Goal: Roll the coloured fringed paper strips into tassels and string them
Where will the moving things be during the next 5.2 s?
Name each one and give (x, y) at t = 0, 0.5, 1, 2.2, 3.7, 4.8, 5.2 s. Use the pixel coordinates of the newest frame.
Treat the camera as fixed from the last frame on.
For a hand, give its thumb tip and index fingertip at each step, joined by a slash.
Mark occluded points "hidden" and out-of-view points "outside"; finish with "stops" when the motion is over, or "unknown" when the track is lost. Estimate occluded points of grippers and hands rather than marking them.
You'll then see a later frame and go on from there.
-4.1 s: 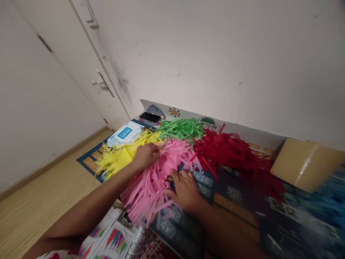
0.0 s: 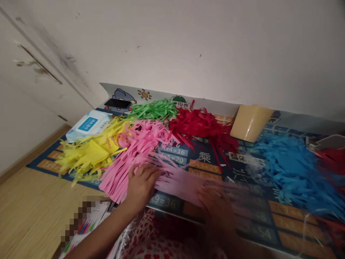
pink fringed paper strip: (182, 185) (193, 187) (193, 180) (197, 178) (193, 176) (197, 181) (196, 181)
left hand: (153, 177)/(162, 171) (188, 200)/(191, 194) (185, 171)/(182, 174) (189, 181)/(190, 176) (185, 169)/(183, 170) (184, 178)/(184, 180) (184, 174)/(180, 177)
right hand: (206, 202)/(198, 197) (204, 201)/(196, 196) (204, 178)/(203, 182) (204, 181)/(201, 181) (204, 175)/(206, 183) (211, 186)/(210, 188) (209, 181)/(211, 187)

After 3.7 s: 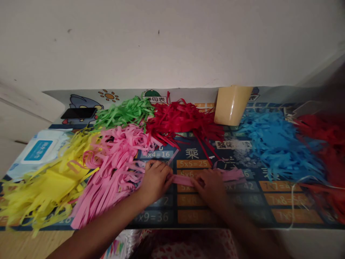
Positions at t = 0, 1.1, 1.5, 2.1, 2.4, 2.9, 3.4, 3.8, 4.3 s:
pink fringed paper strip: (183, 181) (187, 186) (186, 185) (186, 185) (183, 186) (185, 188) (189, 186) (189, 218) (196, 232)
left hand: (173, 175)/(171, 177) (173, 187)/(174, 188) (172, 181)/(169, 186) (180, 186)/(179, 188) (178, 188)/(179, 188) (172, 184)/(171, 186) (185, 195)/(185, 189) (183, 224)/(187, 217) (189, 225)/(196, 227)
right hand: (194, 176)/(198, 183) (202, 187)/(203, 189) (200, 181)/(203, 186) (191, 184)/(192, 186) (188, 188)/(186, 188) (197, 186)/(199, 187) (193, 188)/(193, 190) (194, 220)/(189, 221) (192, 223)/(197, 218)

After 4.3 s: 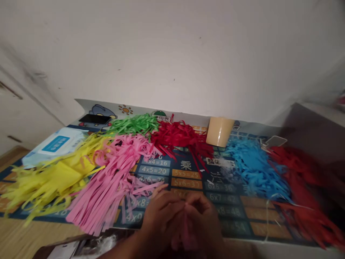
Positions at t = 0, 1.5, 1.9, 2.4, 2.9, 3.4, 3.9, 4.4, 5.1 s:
pink fringed paper strip: (186, 214) (167, 202) (172, 207) (173, 208) (174, 209) (175, 208) (175, 206) (178, 209) (175, 207)
left hand: (181, 207)/(186, 209) (173, 182)/(173, 184) (183, 191)/(185, 192) (184, 192)/(184, 194) (185, 197)/(184, 201) (183, 196)/(182, 199) (185, 197)/(183, 198) (184, 199)/(187, 201) (187, 198)/(183, 201)
right hand: (184, 209)/(187, 207) (196, 177)/(193, 178) (187, 193)/(188, 193) (188, 196)/(188, 198) (189, 199)/(187, 201) (189, 198)/(187, 198) (188, 199)/(188, 199) stops

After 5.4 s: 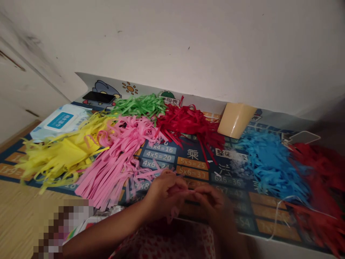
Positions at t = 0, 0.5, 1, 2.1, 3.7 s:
pink fringed paper strip: (178, 199) (180, 199) (185, 197) (193, 202) (174, 210)
thin white string: (280, 202) (280, 202) (280, 202) (299, 205) (185, 192)
left hand: (192, 192)/(186, 192) (191, 193)/(190, 194) (189, 194)/(193, 197) (204, 199)/(200, 207) (180, 188)/(177, 187)
right hand: (196, 192)/(194, 194) (196, 194)/(194, 198) (197, 195)/(194, 197) (282, 204)/(272, 203) (190, 196)/(187, 200)

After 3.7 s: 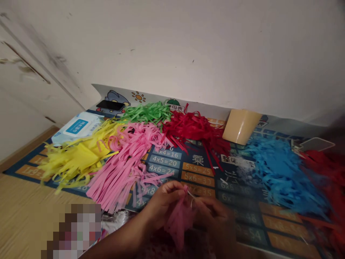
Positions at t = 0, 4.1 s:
thin white string: (192, 196) (283, 200)
left hand: (186, 192)/(183, 191) (160, 172)/(176, 161)
right hand: (197, 202)/(194, 205) (209, 161)/(189, 137)

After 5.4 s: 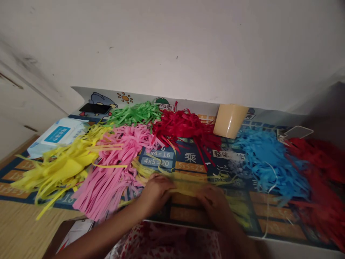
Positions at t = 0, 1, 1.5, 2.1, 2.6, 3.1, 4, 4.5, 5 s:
yellow fringed paper strip: (186, 189) (196, 183) (189, 181) (186, 177) (185, 178) (188, 177) (186, 176) (187, 175) (184, 173)
left hand: (175, 189)/(175, 191) (178, 179)/(179, 180) (177, 185)/(178, 183) (176, 177)/(177, 180) (177, 172)/(171, 177) (181, 181)/(179, 180) (177, 170)/(173, 172) (176, 177)/(180, 177) (179, 174)/(178, 177)
right hand: (199, 192)/(197, 197) (215, 179)/(217, 178) (205, 187)/(197, 184) (196, 181)/(196, 185) (195, 176)/(199, 181) (200, 182)/(196, 183) (197, 177)/(199, 180) (197, 180)/(194, 180) (189, 176)/(188, 176)

